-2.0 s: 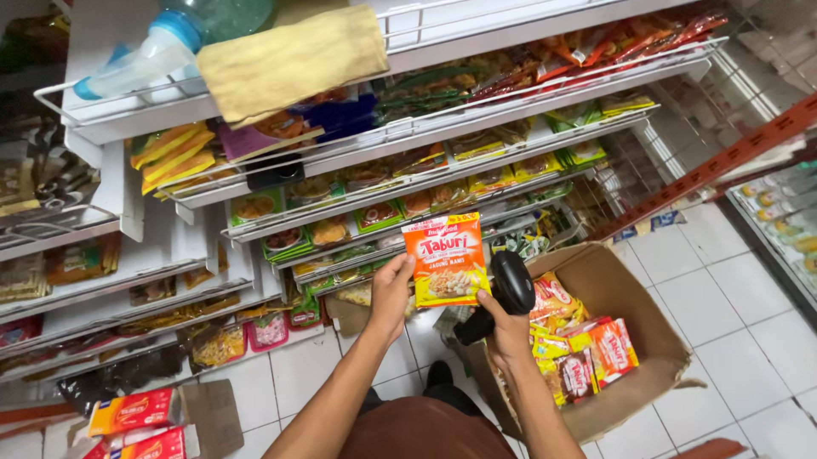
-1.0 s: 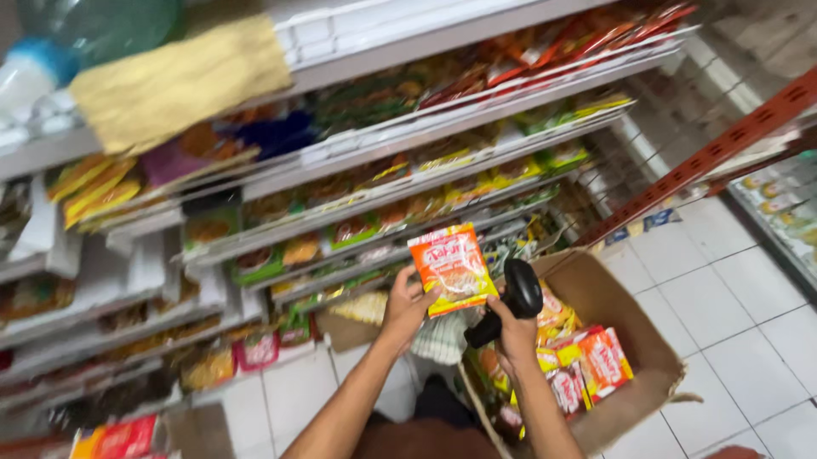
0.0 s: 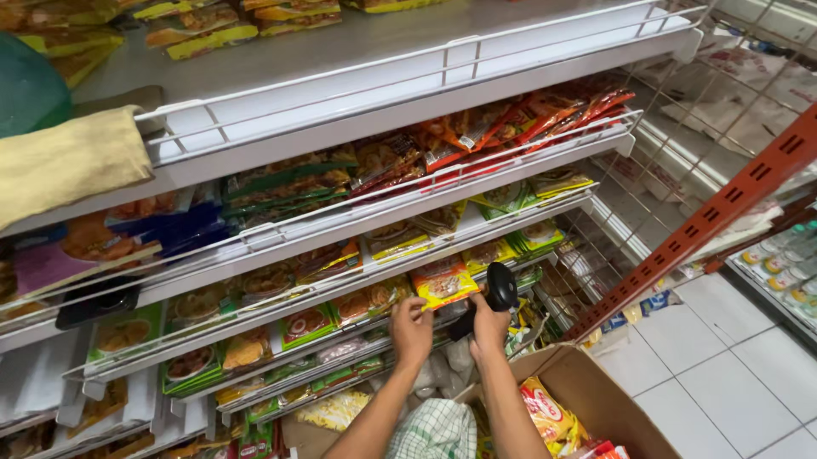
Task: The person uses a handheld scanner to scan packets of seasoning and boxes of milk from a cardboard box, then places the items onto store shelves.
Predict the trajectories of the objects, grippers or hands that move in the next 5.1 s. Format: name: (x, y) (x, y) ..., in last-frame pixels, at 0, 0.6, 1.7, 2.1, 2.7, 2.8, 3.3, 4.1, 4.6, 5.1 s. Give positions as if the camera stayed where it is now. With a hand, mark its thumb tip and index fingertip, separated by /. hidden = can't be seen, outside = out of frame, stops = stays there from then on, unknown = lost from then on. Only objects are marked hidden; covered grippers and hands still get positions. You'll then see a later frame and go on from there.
black handheld barcode scanner: (499, 289) (476, 283) outside outside outside outside outside outside outside outside
orange Taburi seasoning packet: (603, 451) (603, 451) (603, 451) (603, 451) (603, 451) (603, 451) (543, 443) outside outside outside
left hand: (430, 311)/(422, 303) (446, 327)/(439, 294) outside/(517, 449) outside/(556, 455) (590, 446)/(589, 437) (591, 444)/(584, 434) (547, 430)/(556, 422) outside outside outside
right hand: (472, 295)/(480, 288) (457, 294)/(464, 286) outside outside/(583, 457) outside outside outside outside outside outside

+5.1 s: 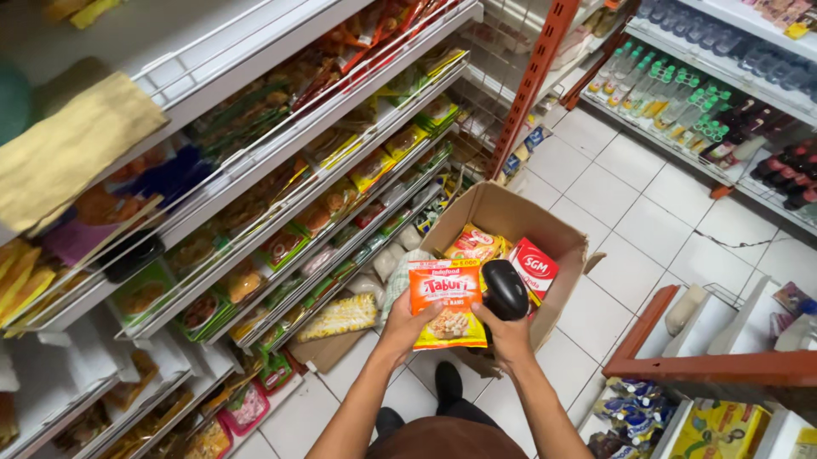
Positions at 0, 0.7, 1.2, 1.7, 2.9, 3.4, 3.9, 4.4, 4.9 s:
black handheld barcode scanner: (504, 291) (499, 269) (493, 284) (498, 276) (490, 224) (476, 226) (462, 235) (428, 249) (371, 278)
orange Taburi seasoning packet: (447, 303) (444, 256) (438, 251) (446, 261) (439, 242) (423, 245) (410, 254) (383, 260) (373, 263)
left hand: (442, 303)/(440, 281) (429, 247)/(443, 241) (416, 242)/(431, 235) (431, 249)/(446, 247) (417, 250)/(408, 236) (446, 243)/(440, 229) (392, 255)/(408, 245) (365, 282)/(359, 254) (322, 289)/(323, 266)
right hand: (474, 307)/(487, 284) (484, 285)/(486, 272) (481, 300)/(485, 293) (476, 292)/(483, 285) (466, 244)/(471, 209) (459, 248)/(453, 228) (442, 256)/(447, 240) (398, 271)/(408, 258) (343, 305)/(356, 285)

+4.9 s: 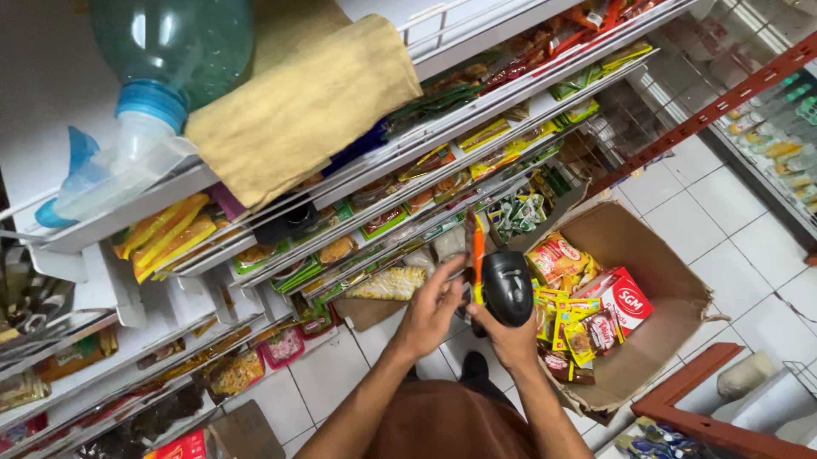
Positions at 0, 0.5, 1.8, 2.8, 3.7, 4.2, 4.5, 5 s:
black handheld barcode scanner: (507, 288) (550, 235) (578, 179) (600, 180) (629, 305) (642, 302) (649, 294) (641, 271)
orange Taburi seasoning packet: (479, 259) (499, 228) (514, 175) (503, 153) stops
brown Taburi barbecue seasoning packet: (595, 334) (595, 334) (595, 334) (595, 334) (595, 334) (593, 300) (585, 275) (577, 273)
left hand: (462, 286)/(464, 260) (474, 253)/(472, 232) (519, 188)/(509, 175) (563, 201)/(565, 186) (614, 273)/(619, 261) (610, 289)/(610, 284) (598, 257)/(595, 255) (592, 250)/(583, 241)
right hand: (469, 307)/(484, 288) (528, 243)/(526, 227) (554, 183)/(560, 179) (585, 184)/(583, 177) (617, 298)/(613, 298) (633, 292)/(625, 294) (636, 286)/(632, 288) (613, 270)/(623, 264)

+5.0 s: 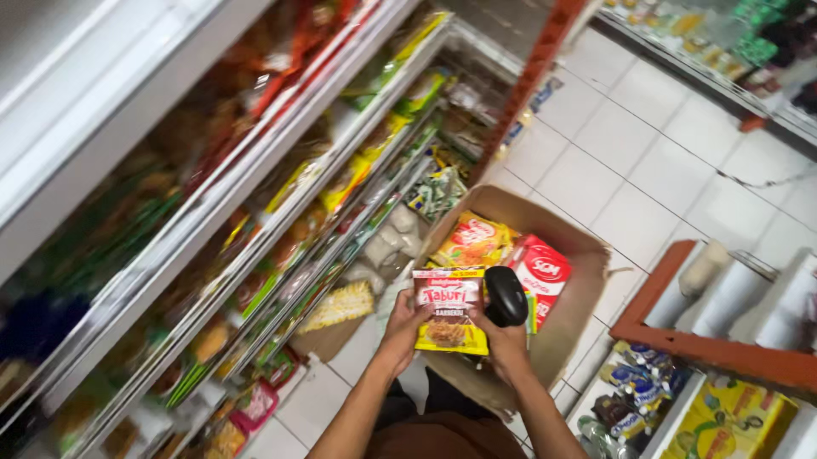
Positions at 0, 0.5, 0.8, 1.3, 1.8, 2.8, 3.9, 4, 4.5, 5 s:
black handheld barcode scanner: (504, 297) (377, 378) (365, 407) (328, 456) outside outside (339, 405) (348, 409) outside outside
brown Taburi barbecue seasoning packet: (451, 311) (331, 402) (286, 437) outside outside outside outside outside outside outside
green and white checkered cloth: (404, 313) (404, 313) (404, 313) (404, 313) (404, 313) (404, 313) (404, 313) (397, 317) (347, 373) (338, 384)
left hand: (434, 304)/(427, 288) (344, 386)/(357, 367) (279, 430)/(304, 408) outside/(265, 456) outside/(237, 455) outside outside/(268, 442) outside/(266, 442) outside/(277, 456) outside
right hand: (470, 313)/(485, 292) (359, 400)/(361, 380) (344, 433)/(355, 412) outside outside outside (327, 424)/(338, 406) (335, 431)/(348, 415) outside outside

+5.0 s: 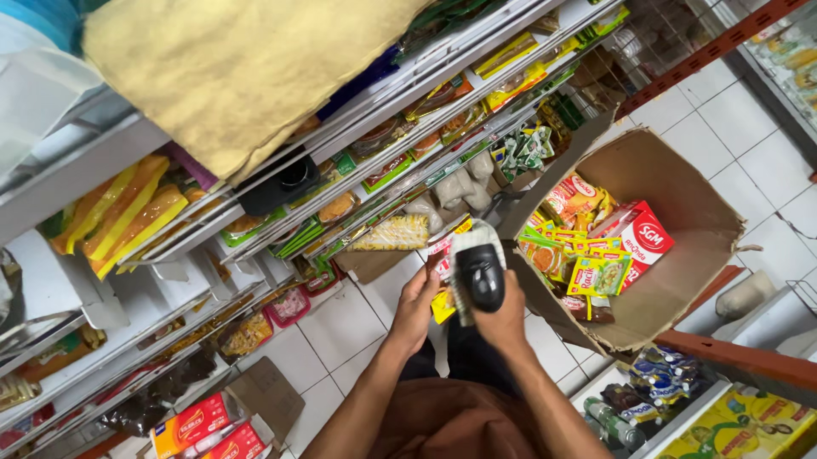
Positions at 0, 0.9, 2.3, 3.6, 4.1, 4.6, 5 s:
black handheld barcode scanner: (480, 278) (543, 281) (587, 222) (597, 163) (624, 106) (660, 68) (705, 19)
brown Taburi barbecue seasoning packet: (446, 270) (475, 278) (492, 229) (516, 165) (535, 120) (569, 82) (617, 35)
green and white checkered cloth: (475, 242) (494, 311) (531, 216) (529, 233) stops
left hand: (435, 273)/(446, 254) (483, 255)/(489, 249) (500, 225)/(495, 210) (514, 169)/(505, 159) (545, 132)/(527, 110) (591, 81)/(568, 58) (659, 26)/(656, 14)
right hand: (462, 292)/(484, 277) (516, 295)/(524, 265) (563, 235)/(563, 221) (573, 173)/(576, 161) (599, 115)/(601, 105) (638, 70)/(641, 64) (684, 13)/(683, 11)

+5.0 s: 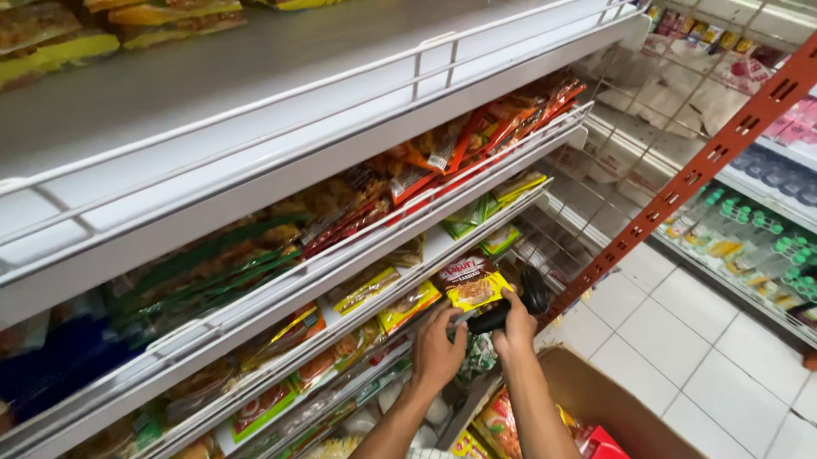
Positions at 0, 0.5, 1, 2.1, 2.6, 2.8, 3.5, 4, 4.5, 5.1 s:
black handheld barcode scanner: (529, 292) (510, 269) (563, 336) (505, 425) stops
brown Taburi barbecue seasoning packet: (474, 283) (461, 278) (437, 262) (437, 262) (437, 262) (437, 262) (437, 262) (437, 262) hidden hidden
green and white checkered cloth: (434, 454) (434, 454) (434, 454) (413, 449) outside outside outside outside outside outside
large open cardboard box of groceries: (562, 414) (562, 414) (562, 414) outside outside outside outside outside outside outside
left hand: (464, 324)/(460, 311) (483, 322)/(473, 302) (507, 388)/(499, 354) outside/(450, 426) outside/(449, 447) outside outside outside outside outside
right hand: (504, 291)/(506, 285) (486, 274)/(492, 268) (552, 333)/(542, 331) outside outside outside outside outside outside outside

